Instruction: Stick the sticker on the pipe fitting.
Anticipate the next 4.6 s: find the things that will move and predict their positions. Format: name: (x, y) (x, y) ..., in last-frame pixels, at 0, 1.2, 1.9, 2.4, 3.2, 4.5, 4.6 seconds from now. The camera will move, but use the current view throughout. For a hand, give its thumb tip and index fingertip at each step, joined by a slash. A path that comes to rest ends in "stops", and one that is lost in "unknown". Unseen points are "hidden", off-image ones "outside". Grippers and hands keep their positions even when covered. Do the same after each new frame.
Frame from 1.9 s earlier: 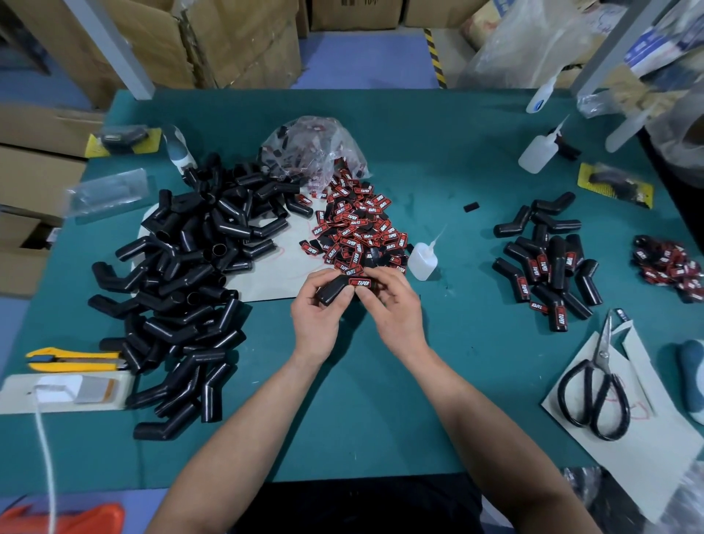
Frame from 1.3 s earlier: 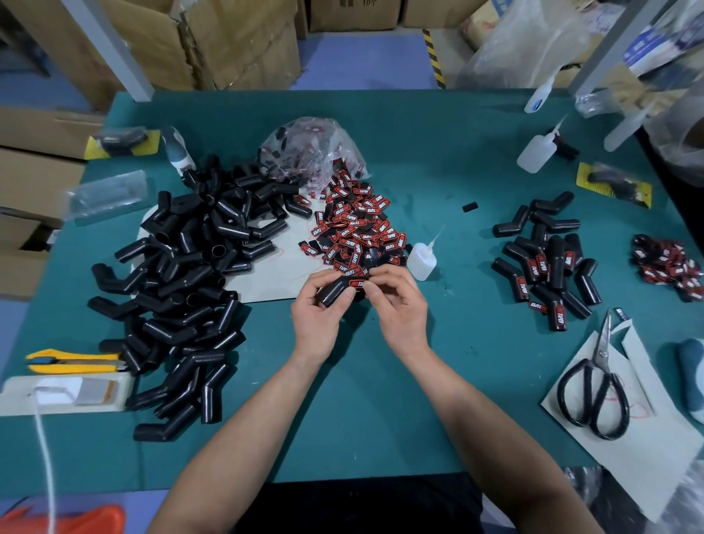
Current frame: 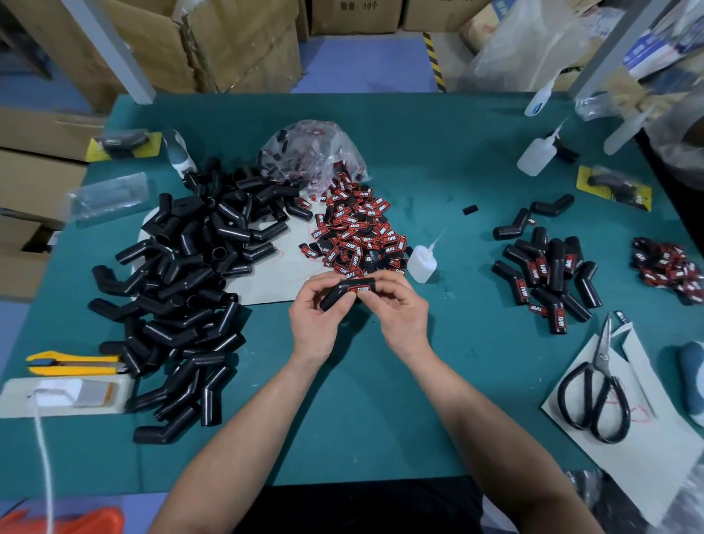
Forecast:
left hand: (351, 297)/(338, 283) (353, 297)/(340, 284) (360, 297)/(350, 280) (362, 300)/(355, 281) (355, 302)/(344, 286) (349, 295)/(356, 280) (349, 295)/(360, 280)

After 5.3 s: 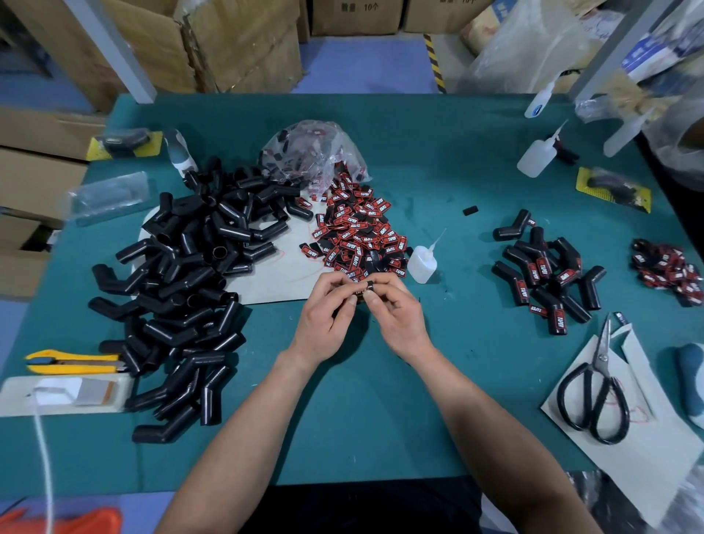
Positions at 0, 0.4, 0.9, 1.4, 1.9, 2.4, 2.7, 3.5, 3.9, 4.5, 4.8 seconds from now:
right hand: (367, 290)/(358, 292) (366, 290)/(359, 289) (370, 297)/(370, 302) (385, 286)/(361, 289) (370, 294)/(363, 292) (374, 291)/(362, 291) (368, 296)/(364, 301) (378, 286)/(366, 290) (370, 290)/(373, 304) (365, 300)/(361, 300) (370, 291)/(357, 291)

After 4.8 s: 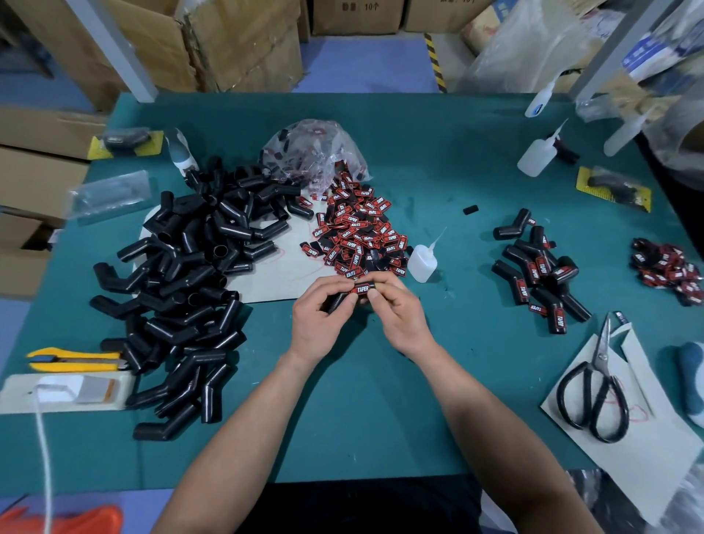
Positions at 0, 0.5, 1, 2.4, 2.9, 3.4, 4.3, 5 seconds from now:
right hand: (371, 290)/(357, 289) (370, 289)/(369, 275) (371, 291)/(368, 281) (357, 302)/(358, 281) (355, 303)/(358, 279) (357, 302)/(360, 282) (354, 306)/(363, 274) (356, 303)/(362, 276)

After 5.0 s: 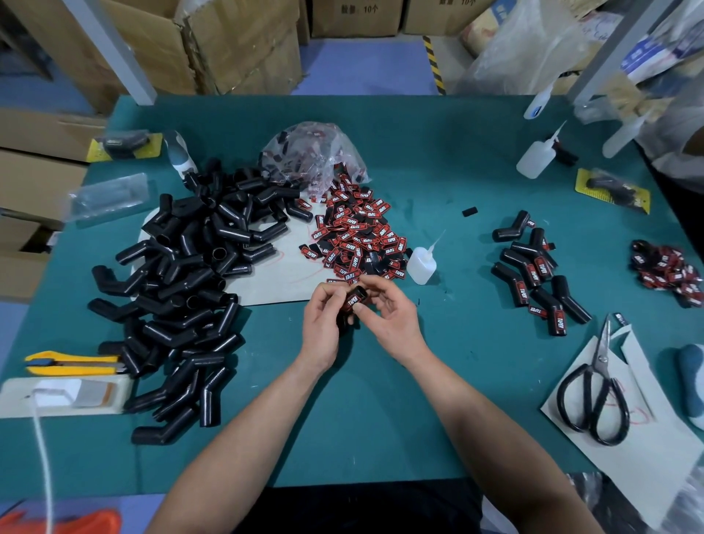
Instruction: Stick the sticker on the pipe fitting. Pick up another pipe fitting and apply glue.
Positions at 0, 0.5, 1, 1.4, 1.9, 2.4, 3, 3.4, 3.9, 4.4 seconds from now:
black angled pipe fitting: (349, 307) (349, 302) (347, 301) (349, 303) (349, 302) (349, 300) (354, 304) (353, 310) (342, 337) (342, 357)
red and black logo sticker: (352, 299) (357, 299) (362, 299) (361, 300) (361, 302) (363, 300) (362, 302) (361, 308) (355, 332) (353, 346)
left hand: (344, 291)/(350, 294) (357, 302)/(356, 296) (354, 301)/(354, 293) (355, 303)/(356, 294) (353, 301)/(355, 292) (354, 299)/(361, 287) (349, 297)/(366, 285) (343, 299)/(349, 283) (296, 276)/(298, 269) (277, 269)/(276, 246)
right hand: (355, 306)/(361, 278) (363, 301)/(361, 288) (367, 298)/(367, 282) (364, 303)/(364, 304) (370, 293)/(359, 299) (368, 292)/(363, 299) (371, 293)/(365, 300) (356, 312)/(354, 296) (352, 334)/(347, 323) (365, 289)/(363, 278)

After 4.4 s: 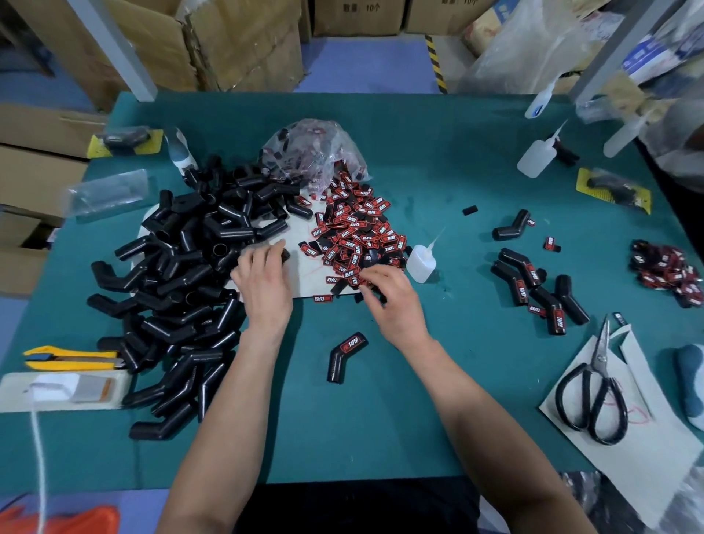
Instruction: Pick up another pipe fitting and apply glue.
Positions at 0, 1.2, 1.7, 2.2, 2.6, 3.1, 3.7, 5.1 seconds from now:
black angled pipe fitting: (264, 258) (350, 287) (340, 280) stops
white plastic glue bottle: (421, 262) (421, 262) (414, 263) (444, 259) (434, 265) stops
left hand: (276, 266)/(276, 243) (353, 292)/(354, 273) (347, 288)/(341, 267) (346, 287)/(340, 266) (351, 289)/(347, 269) stops
right hand: (364, 287)/(362, 275) (374, 282)/(382, 268) (406, 267)/(412, 255) (442, 262)/(442, 258) (435, 262)/(429, 260) (438, 261)/(431, 272) stops

